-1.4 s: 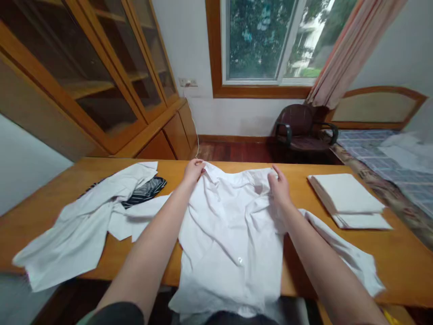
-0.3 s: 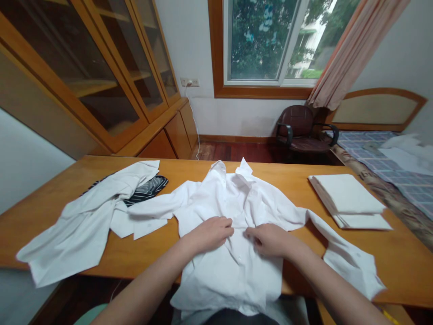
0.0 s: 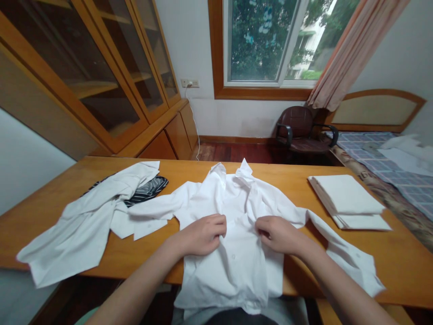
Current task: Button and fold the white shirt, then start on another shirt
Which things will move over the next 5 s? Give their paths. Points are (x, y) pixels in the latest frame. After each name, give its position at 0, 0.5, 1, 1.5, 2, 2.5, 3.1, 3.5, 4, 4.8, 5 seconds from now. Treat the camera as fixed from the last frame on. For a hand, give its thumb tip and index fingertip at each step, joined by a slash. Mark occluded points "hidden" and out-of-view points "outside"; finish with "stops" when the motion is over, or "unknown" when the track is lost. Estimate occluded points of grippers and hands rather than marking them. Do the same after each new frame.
white button-up shirt: (235, 235) (237, 246) (236, 245) (235, 246) (232, 246) (230, 244) (231, 239) stops
left hand: (214, 238)/(221, 242) (222, 262)/(235, 267) (223, 206)/(225, 201) (216, 202)/(222, 198) (224, 190)/(226, 189) (223, 186)/(223, 185) (222, 190)/(226, 190) (226, 192)/(229, 190) stops
right hand: (266, 236)/(262, 239) (263, 254)/(254, 259) (239, 198)/(237, 195) (240, 199)/(236, 200) (238, 191)/(234, 186) (237, 189)/(235, 188) (236, 191)/(234, 191) (236, 192)/(236, 189) (235, 194)/(236, 191) (234, 191)/(235, 192) (231, 195)/(234, 193)

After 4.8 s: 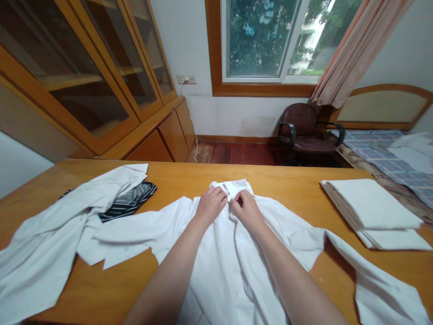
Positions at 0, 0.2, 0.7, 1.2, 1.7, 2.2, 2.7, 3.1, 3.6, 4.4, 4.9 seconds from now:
right hand: (234, 200)/(236, 201) (231, 205)/(234, 202) (237, 198)/(236, 202) (235, 196)/(233, 199) (234, 196)/(232, 198) (232, 198)/(226, 197) (233, 197)/(231, 198) stops

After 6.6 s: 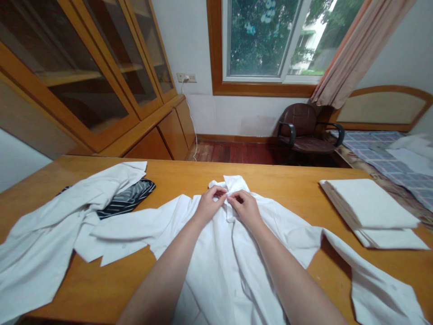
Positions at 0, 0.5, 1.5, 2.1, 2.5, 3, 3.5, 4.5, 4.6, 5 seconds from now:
left hand: (225, 195)/(226, 193) (224, 194)/(225, 193) (224, 197)/(227, 192) (234, 208)/(240, 208) (225, 198)/(230, 197) (213, 196)/(216, 187) (220, 195)/(224, 188) (226, 199)/(225, 202) (224, 197)/(222, 200) (218, 192)/(215, 196)
right hand: (229, 198)/(230, 200) (231, 197)/(231, 200) (249, 191)/(246, 188) (241, 190)/(242, 179) (248, 194)/(246, 185) (254, 193)/(252, 187) (256, 186)/(255, 178) (259, 193)/(256, 193) stops

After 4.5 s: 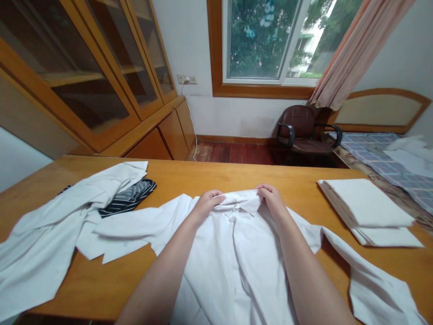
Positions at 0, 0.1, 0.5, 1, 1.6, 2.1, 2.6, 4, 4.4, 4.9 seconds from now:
left hand: (226, 198)/(225, 201) (225, 196)/(222, 200) (219, 191)/(215, 195) (213, 186)/(214, 186) (224, 197)/(228, 189) (222, 194)/(226, 193) (220, 194)/(223, 194) (237, 209)/(238, 201) (236, 204)/(239, 198) (227, 200)/(231, 185)
right hand: (258, 192)/(256, 192) (259, 193)/(255, 193) (258, 195)/(257, 195) (253, 192)/(253, 189) (253, 188)/(255, 186) (249, 192)/(249, 193) (254, 185)/(257, 194) (255, 187)/(261, 180) (254, 189)/(258, 178) (248, 196)/(246, 183)

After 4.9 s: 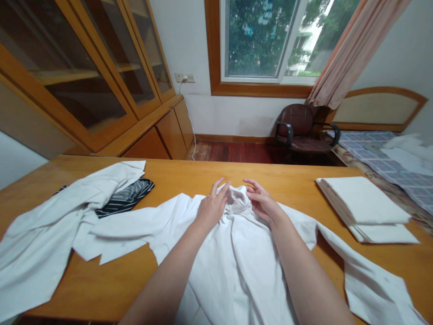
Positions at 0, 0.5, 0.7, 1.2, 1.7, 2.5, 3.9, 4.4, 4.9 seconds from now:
left hand: (225, 199)/(230, 184) (221, 193)/(220, 191) (220, 191)/(219, 192) (220, 190)/(220, 189) (234, 205)/(232, 206) (220, 193)/(223, 188) (223, 198)/(226, 187) (223, 193)/(226, 182) (218, 193)/(224, 188)
right hand: (247, 195)/(245, 182) (249, 188)/(251, 181) (248, 186)/(248, 184) (245, 188)/(246, 187) (244, 195)/(237, 188) (261, 189)/(257, 188) (241, 197)/(238, 191) (229, 207)/(229, 202) (237, 202)/(236, 201)

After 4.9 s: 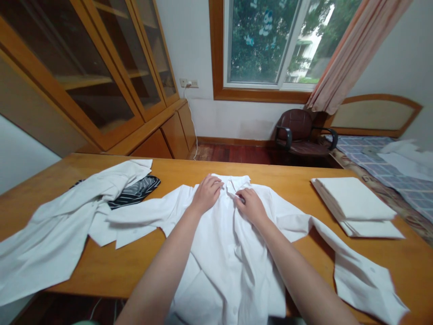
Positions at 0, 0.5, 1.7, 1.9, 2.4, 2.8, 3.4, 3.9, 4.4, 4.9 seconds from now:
white button-up shirt: (232, 249) (231, 245) stops
left hand: (219, 189)/(225, 185) (226, 199)/(226, 201) (229, 196)/(228, 199) (230, 196)/(228, 198) (230, 196)/(227, 199) (230, 196)/(227, 200) (229, 196)/(231, 192) (229, 196)/(228, 197) stops

